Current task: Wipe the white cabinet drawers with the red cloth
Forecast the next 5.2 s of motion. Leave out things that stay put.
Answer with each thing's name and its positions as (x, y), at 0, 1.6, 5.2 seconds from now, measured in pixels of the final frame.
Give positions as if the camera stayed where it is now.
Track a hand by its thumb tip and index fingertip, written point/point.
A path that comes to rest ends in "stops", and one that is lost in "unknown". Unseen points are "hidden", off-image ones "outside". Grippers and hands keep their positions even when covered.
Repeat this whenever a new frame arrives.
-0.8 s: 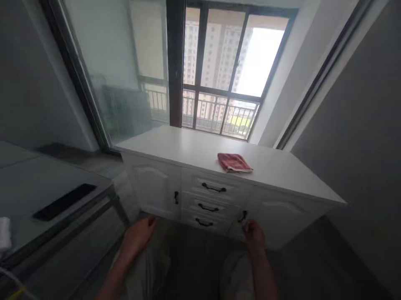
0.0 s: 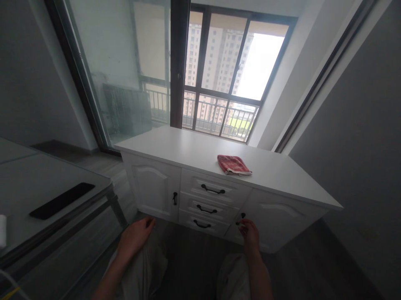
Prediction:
white drawer with black handle: (212, 188) (213, 190) (208, 218)
left hand: (153, 219)/(154, 223) (217, 196)/(212, 190) (241, 199)/(244, 191)
right hand: (245, 223)/(245, 222) (243, 216)/(242, 219) (259, 227)/(259, 230)

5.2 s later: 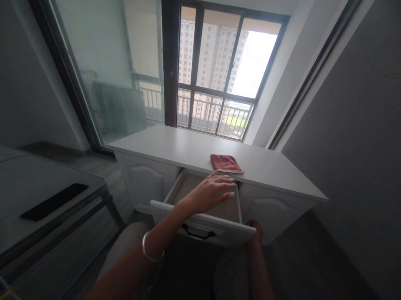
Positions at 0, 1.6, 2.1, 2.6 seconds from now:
red cloth: (226, 163) (227, 158) (236, 164) (246, 173)
right hand: (251, 220)/(251, 223) (233, 159)/(232, 163) unknown

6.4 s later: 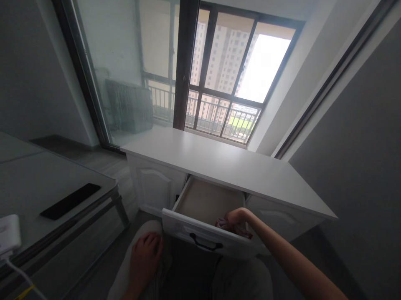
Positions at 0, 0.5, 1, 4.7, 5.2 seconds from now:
red cloth: (232, 226) (197, 189) (189, 198) hidden (235, 227)
right hand: (234, 231)/(230, 229) (194, 182)/(195, 183) (189, 193)/(189, 193) unknown

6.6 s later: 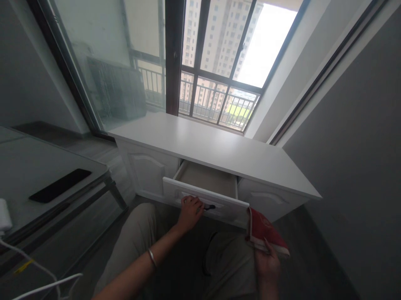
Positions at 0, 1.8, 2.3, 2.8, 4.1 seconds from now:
red cloth: hidden (190, 169) (187, 180) (227, 195) (246, 219)
white drawer with black handle: (204, 194) (208, 178) stops
left hand: (202, 206)/(203, 208) (149, 212)/(150, 205) (145, 213)/(146, 206) (146, 213)/(148, 205) (151, 209)/(152, 204)

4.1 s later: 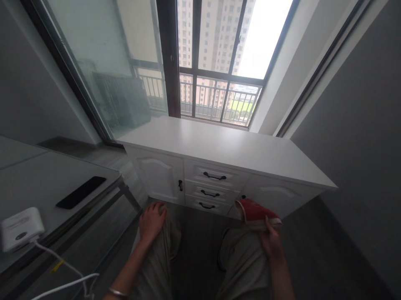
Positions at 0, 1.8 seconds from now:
left hand: (162, 209)/(163, 204) (207, 222)/(209, 209)

